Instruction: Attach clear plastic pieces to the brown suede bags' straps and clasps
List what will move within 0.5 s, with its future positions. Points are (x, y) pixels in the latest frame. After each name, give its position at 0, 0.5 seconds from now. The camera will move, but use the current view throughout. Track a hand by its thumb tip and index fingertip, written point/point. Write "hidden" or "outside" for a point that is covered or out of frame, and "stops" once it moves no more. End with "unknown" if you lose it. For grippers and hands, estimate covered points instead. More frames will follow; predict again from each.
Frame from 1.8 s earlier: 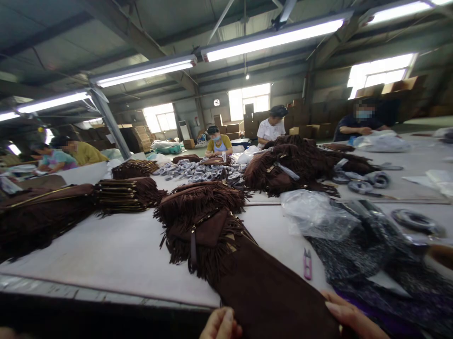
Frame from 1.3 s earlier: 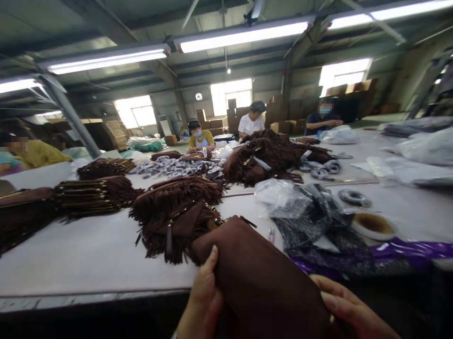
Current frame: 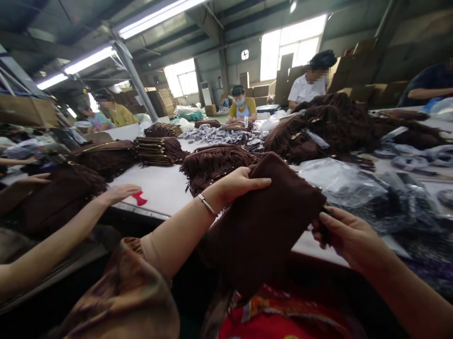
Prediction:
brown suede fringed bag: (263, 224) (258, 185)
right hand: (316, 216)/(313, 218) (290, 225)/(288, 229)

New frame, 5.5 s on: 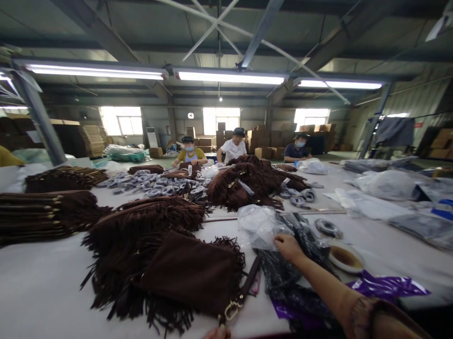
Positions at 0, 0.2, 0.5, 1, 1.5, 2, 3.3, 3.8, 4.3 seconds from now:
clear plastic piece: hidden (269, 256) (249, 308) outside (244, 325) (243, 323) (273, 238) hidden hidden
small clear plastic sleeve: hidden hidden hidden hidden hidden hidden hidden (269, 231) (266, 278)
right hand: (274, 240)/(274, 244) (275, 259)/(275, 262) (258, 318)/(265, 328) outside (256, 335)/outside (251, 319)/(259, 332) (274, 235)/(276, 238) (272, 219)/(270, 221) (267, 273)/(273, 274)

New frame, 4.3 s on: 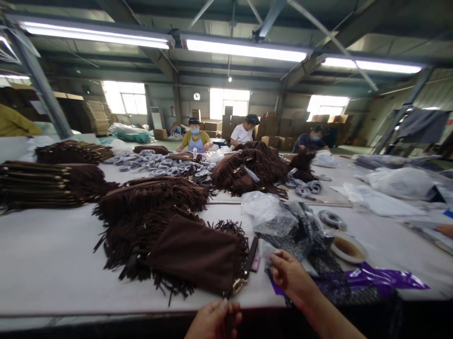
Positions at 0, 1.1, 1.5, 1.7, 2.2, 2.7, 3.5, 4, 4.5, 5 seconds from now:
small clear plastic sleeve: (268, 258) outside outside outside outside outside outside outside outside (238, 338)
left hand: (231, 298)/(234, 307) (234, 311)/(235, 318) (237, 306)/(240, 310) (237, 307)/(240, 312) (239, 304)/(241, 312) (239, 306)/(241, 313) (238, 306)/(238, 310) (239, 305)/(239, 312) (238, 309)/(240, 316) (236, 328)/(235, 332)
right hand: (270, 254)/(275, 255) (246, 325)/outside outside outside outside outside outside outside (243, 326)/outside (237, 317)/(237, 332)

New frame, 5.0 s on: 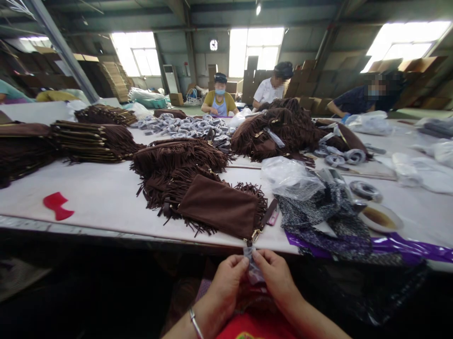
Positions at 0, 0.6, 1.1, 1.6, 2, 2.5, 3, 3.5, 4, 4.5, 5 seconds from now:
small clear plastic sleeve: (252, 265) (249, 265) (251, 257) (251, 257) (252, 253) (249, 251) (247, 254) (251, 256) stops
left hand: (250, 258)/(249, 261) (248, 258)/(249, 257) (256, 261)/(255, 264) (250, 245)/(252, 254) (251, 239)/(254, 245) (250, 240)/(249, 255) (248, 244)/(246, 254) (253, 246)/(252, 257) stops
right hand: (252, 251)/(251, 261) (253, 260)/(253, 268) (255, 252)/(256, 261) (250, 247)/(254, 259) (262, 247)/(254, 240) (257, 247)/(253, 253) (254, 246)/(254, 257) (258, 246)/(261, 257) (257, 258)/(251, 254) (259, 258)/(257, 262) (263, 259)/(252, 255)

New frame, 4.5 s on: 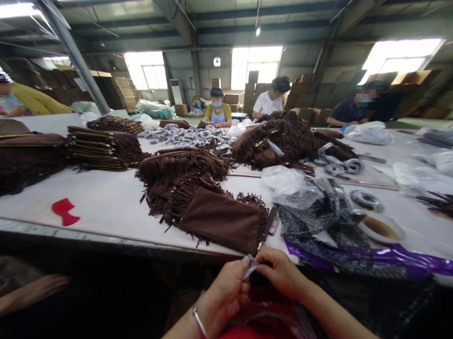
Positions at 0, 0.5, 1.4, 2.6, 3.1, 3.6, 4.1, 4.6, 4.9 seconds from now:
left hand: (250, 254)/(249, 270) (251, 256)/(250, 267) (251, 268)/(257, 275) unknown
right hand: (258, 267)/(256, 271) (261, 267)/(251, 263) (255, 261)/(250, 266) unknown

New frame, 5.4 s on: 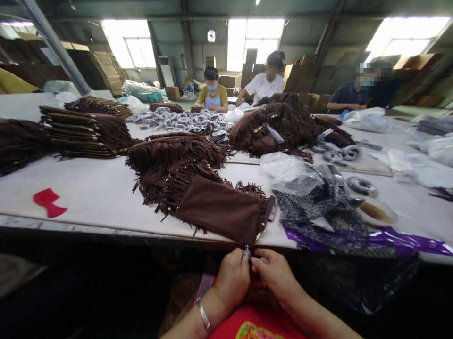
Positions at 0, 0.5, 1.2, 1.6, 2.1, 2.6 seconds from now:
left hand: (245, 255)/(251, 263) (253, 256)/(250, 264) (247, 260)/(248, 268) (245, 260)/(248, 268) (244, 258)/(247, 266) (247, 259)/(248, 272)
right hand: (251, 257)/(250, 257) (256, 259)/(253, 252) (249, 262)/(248, 265) (248, 257)/(248, 264) (245, 254)/(245, 263) (247, 260)/(244, 265)

